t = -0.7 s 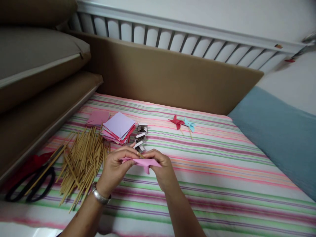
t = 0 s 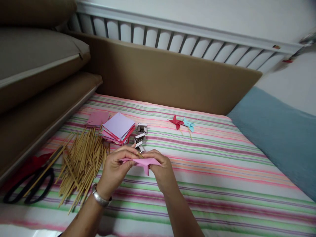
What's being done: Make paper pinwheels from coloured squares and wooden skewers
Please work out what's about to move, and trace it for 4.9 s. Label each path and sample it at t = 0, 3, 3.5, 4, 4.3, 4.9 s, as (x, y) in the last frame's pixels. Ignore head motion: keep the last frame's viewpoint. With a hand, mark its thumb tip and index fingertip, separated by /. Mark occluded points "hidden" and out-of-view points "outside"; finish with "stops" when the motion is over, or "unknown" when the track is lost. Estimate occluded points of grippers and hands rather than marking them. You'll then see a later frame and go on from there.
pink paper pinwheel on a skewer: (143, 163) (200, 129) stops
lilac pinwheel paper: (119, 125) (119, 125) (119, 124) (122, 117) (132, 144) (139, 143)
right hand: (147, 164)/(142, 157) (117, 137)/(121, 125) (118, 135)/(118, 132) (130, 124)/(127, 124) (140, 158)/(133, 154) (153, 147)/(153, 140)

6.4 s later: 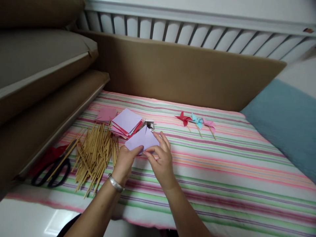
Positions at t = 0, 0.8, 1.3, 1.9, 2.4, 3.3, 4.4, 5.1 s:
lilac pinwheel paper: (143, 142) (148, 148) (147, 151) (135, 144) (134, 145) (146, 154) (135, 142) (141, 149)
left hand: (145, 146)/(143, 139) (152, 151)/(151, 146) (149, 153)/(149, 149) (137, 144)/(135, 141) (135, 146)/(135, 145) (143, 159)/(142, 160) (136, 142)/(134, 140) (144, 149)/(143, 146)
right hand: (147, 151)/(146, 152) (150, 148)/(152, 151) (150, 151)/(151, 138) (152, 153)/(147, 146) (144, 157)/(140, 157) (149, 154)/(152, 134) (153, 151)/(149, 143) (144, 152)/(144, 153)

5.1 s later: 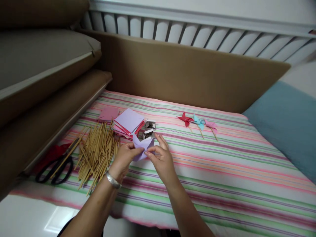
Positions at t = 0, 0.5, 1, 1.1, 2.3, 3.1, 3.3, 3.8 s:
lilac pinwheel paper: (143, 148) (144, 149) (151, 158) (151, 159) (134, 143) (133, 145) (136, 146) (142, 152)
left hand: (146, 148)/(145, 146) (148, 150)/(147, 149) (152, 161)/(149, 162) (153, 161)/(150, 160) (136, 142)/(135, 140) (136, 144)/(136, 142) (138, 145)/(138, 142) (147, 152)/(148, 148)
right hand: (147, 152)/(146, 153) (149, 151)/(148, 153) (154, 159)/(147, 146) (154, 160)/(148, 147) (147, 154)/(141, 150) (145, 155)/(141, 155) (147, 154)/(142, 154) (148, 153)/(147, 154)

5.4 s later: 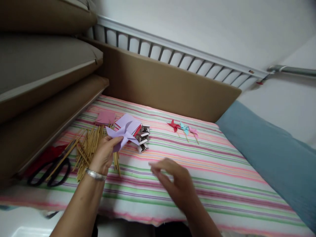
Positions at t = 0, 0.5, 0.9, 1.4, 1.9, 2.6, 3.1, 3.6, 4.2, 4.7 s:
lilac pinwheel paper: (124, 136) (128, 140) (131, 141) (132, 139) (132, 139) (127, 138) (123, 139) (121, 141) (126, 139) (135, 139)
small metal pin: hidden hidden hidden hidden hidden hidden hidden hidden (145, 154) (144, 161)
left hand: (125, 137)/(122, 134) (130, 141)/(128, 139) (134, 142)/(131, 141) (134, 140)/(130, 138) (134, 141)/(131, 139) (129, 139)/(127, 138) (125, 139)/(123, 138) (123, 141)/(122, 140) (128, 141)/(126, 139) (138, 141)/(134, 139)

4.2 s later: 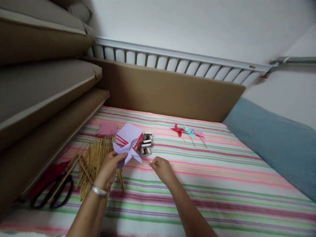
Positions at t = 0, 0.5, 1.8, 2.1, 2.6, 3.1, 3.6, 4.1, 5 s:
lilac pinwheel paper: (128, 151) (137, 150) (138, 156) (147, 157) (148, 158) (149, 158) (149, 158) (151, 160) (152, 160)
small metal pin: (150, 164) (150, 172) (150, 160) (149, 160) (150, 160) (150, 161) (150, 161) (153, 161) (153, 160)
left hand: (130, 153)/(128, 151) (140, 152)/(136, 150) (140, 156)/(138, 154) (151, 158)/(150, 157) (151, 158)/(150, 154) (153, 158)/(152, 156) (153, 159)/(152, 156) (155, 160)/(154, 158) (156, 160)/(154, 157)
right hand: (151, 162)/(152, 165) (154, 172)/(149, 171) (153, 160)/(151, 160) (152, 160)/(149, 161) (152, 160)/(150, 159) (152, 160)/(150, 160) (152, 161)/(150, 161) (153, 160)/(153, 160) (153, 160)/(154, 160)

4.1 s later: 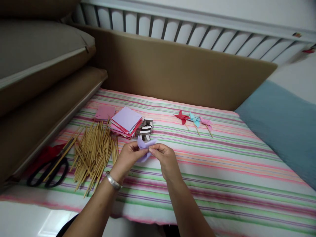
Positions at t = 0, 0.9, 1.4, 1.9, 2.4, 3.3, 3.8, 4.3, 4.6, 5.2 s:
lilac pinwheel paper: (147, 148) (148, 148) (108, 133) (74, 130) (84, 133) (154, 158) (151, 159) stops
wooden skewer: hidden (110, 159) (110, 159) (114, 164) (98, 169) (157, 149) (150, 148) stops
left hand: (151, 149)/(150, 146) (151, 149)/(151, 145) (110, 135)/(109, 129) (77, 132)/(74, 126) (86, 133)/(87, 128) (148, 152)/(151, 151) (145, 151)/(146, 151) stops
right hand: (149, 149)/(149, 149) (150, 149)/(150, 148) (136, 148)/(133, 147) (115, 151)/(113, 149) (120, 152)/(117, 151) (153, 149)/(151, 150) (150, 150)/(148, 151) (150, 151)/(147, 149) stops

